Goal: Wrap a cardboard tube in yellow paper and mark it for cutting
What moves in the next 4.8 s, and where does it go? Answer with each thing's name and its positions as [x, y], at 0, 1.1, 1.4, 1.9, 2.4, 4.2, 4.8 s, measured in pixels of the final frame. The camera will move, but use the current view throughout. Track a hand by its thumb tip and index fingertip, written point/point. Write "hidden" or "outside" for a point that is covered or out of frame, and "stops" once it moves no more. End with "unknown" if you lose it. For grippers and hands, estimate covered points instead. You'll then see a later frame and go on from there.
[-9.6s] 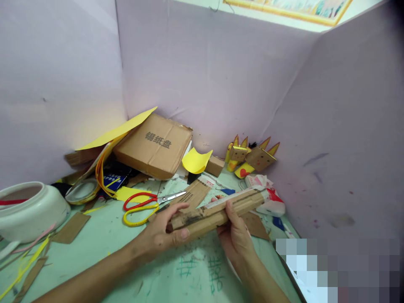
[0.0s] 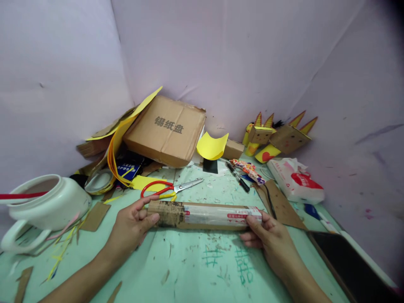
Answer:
brown printed cardboard tube: [203, 216] [199, 216] [201, 217] [215, 230] [226, 228] [248, 226] [249, 218]
creased yellow paper sheet: [212, 147] [212, 147] [212, 147] [212, 147] [212, 147] [212, 147] [217, 137]
right hand: [245, 215]/[243, 214] [260, 215]/[254, 220] [260, 213]/[252, 216] [224, 241]/[224, 199] [227, 226]/[213, 212] [255, 179]/[248, 181] [248, 180]/[244, 183]

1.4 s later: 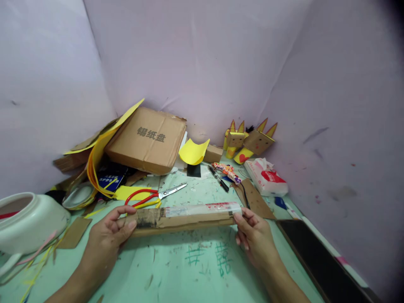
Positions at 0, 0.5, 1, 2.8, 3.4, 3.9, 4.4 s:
brown printed cardboard tube: [182, 219] [193, 229] [206, 227] [222, 221] [223, 215] [225, 220] [230, 231]
creased yellow paper sheet: [194, 152] [194, 152] [194, 152] [194, 152] [196, 144] [197, 137] [188, 195]
left hand: [140, 217]/[134, 210] [162, 206]/[157, 204] [168, 238]/[174, 198] [177, 193]/[181, 193] [207, 154]/[202, 149] [157, 161]/[155, 159] [156, 206]/[155, 209]
right hand: [231, 209]/[228, 214] [203, 239]/[201, 200] [207, 225]/[194, 214] [226, 180]/[222, 182] [222, 181]/[219, 184] [240, 183]/[233, 175] [231, 196]/[225, 189]

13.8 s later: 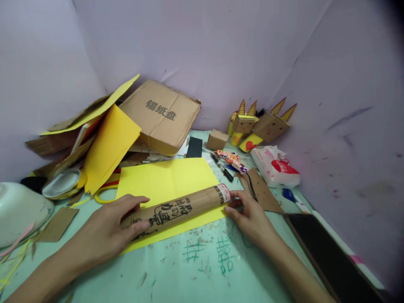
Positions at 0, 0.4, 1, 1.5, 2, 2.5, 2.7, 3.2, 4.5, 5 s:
brown printed cardboard tube: [175, 210] [177, 212] [178, 216] [191, 239] [191, 245] [197, 248] [190, 246] [188, 240] [193, 236] [190, 240]
left hand: [149, 219]/[149, 203] [150, 226]/[155, 211] [145, 235]/[155, 210] [151, 243]/[170, 223] [145, 258]/[168, 226] [126, 267]/[148, 249] [150, 277]/[165, 271] [163, 266]/[169, 255] [158, 255]/[173, 249] [141, 232]/[141, 215]
right hand: [227, 206]/[226, 197] [226, 207]/[229, 206] [231, 212]/[236, 221] [271, 239]/[262, 229] [262, 264]/[256, 246] [257, 265]/[250, 240] [259, 263]/[250, 243] [259, 263]/[250, 243] [255, 260]/[249, 234] [255, 256]/[247, 233]

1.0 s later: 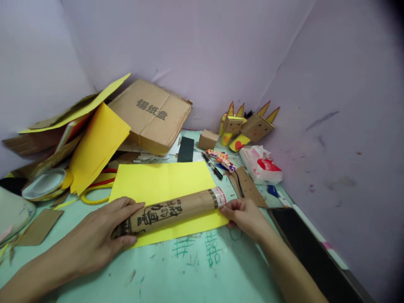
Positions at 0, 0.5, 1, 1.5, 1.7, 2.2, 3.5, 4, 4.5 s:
brown printed cardboard tube: [168, 214] [180, 235] [180, 241] [185, 243] [179, 242] [177, 236] [182, 232] [179, 236] [181, 240]
left hand: [134, 233]/[145, 209] [140, 241]/[159, 220] [133, 255]/[157, 223] [113, 264]/[135, 245] [137, 273]/[153, 266] [151, 262]/[158, 252] [146, 252]/[162, 245] [129, 229]/[130, 213] [133, 237]/[136, 227]
right hand: [219, 208]/[224, 216] [254, 231]/[247, 223] [246, 255]/[241, 238] [241, 257]/[236, 233] [243, 254]/[235, 236] [243, 254]/[235, 236] [240, 251]/[235, 228] [240, 248]/[233, 227] [240, 252]/[236, 226]

